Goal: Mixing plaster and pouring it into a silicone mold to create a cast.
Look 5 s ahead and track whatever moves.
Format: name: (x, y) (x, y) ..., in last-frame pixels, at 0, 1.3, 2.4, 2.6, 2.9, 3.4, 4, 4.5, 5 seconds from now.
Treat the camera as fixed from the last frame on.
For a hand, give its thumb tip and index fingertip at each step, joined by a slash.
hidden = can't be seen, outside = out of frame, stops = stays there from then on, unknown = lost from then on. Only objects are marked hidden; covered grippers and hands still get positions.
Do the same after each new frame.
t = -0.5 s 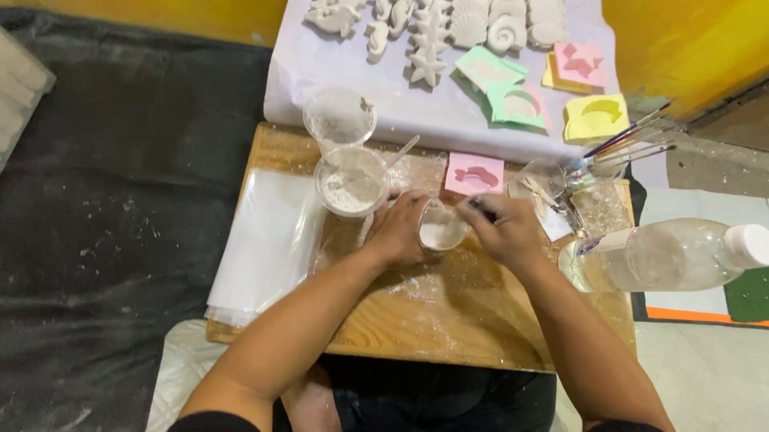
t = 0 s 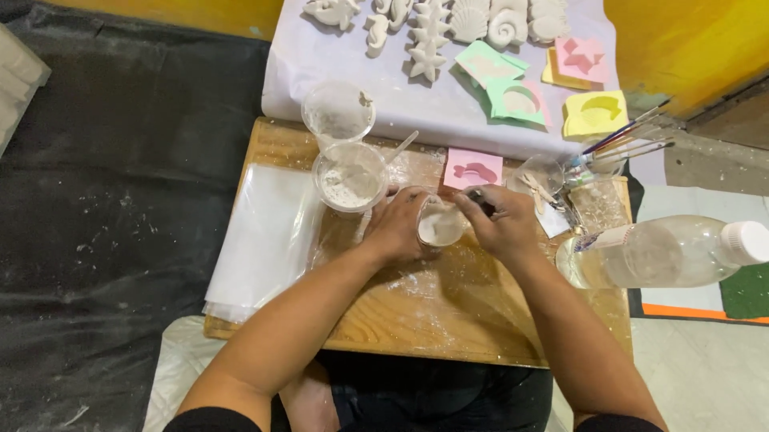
metal stirring tool with dark handle: (465, 204) (458, 217) (459, 214) (449, 208) (461, 204) (448, 206) (460, 212) (466, 206) (452, 203)
right hand: (459, 198)/(460, 197) (454, 224)/(453, 227) (454, 220)/(460, 224) (440, 208)/(440, 213) (456, 201)/(459, 203) (440, 209)/(439, 206) (462, 217)/(464, 221) (463, 201)/(472, 208) (448, 202)/(447, 207)

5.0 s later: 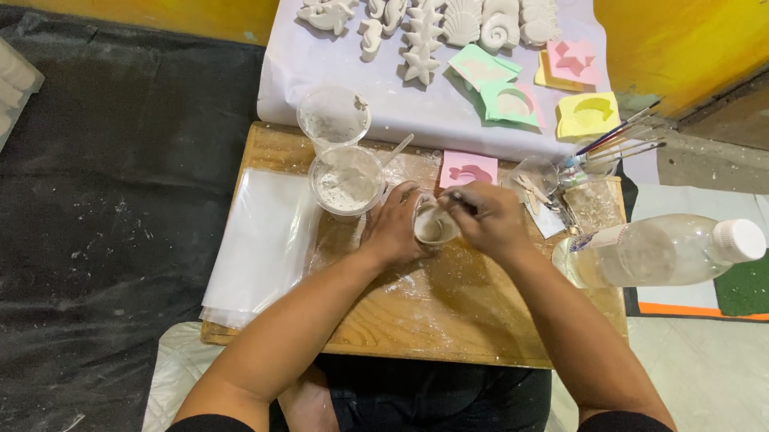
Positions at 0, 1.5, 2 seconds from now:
small clear plastic cup of plaster mix: (435, 223) (418, 210) (424, 211)
pink silicone mold with fish-shaped cavity: (469, 173) (472, 176) (456, 236)
left hand: (434, 250)/(425, 202) (437, 242)/(414, 194) (439, 233)/(418, 183)
right hand: (445, 203)/(445, 207) (465, 208)/(478, 175) (452, 282)/(458, 232)

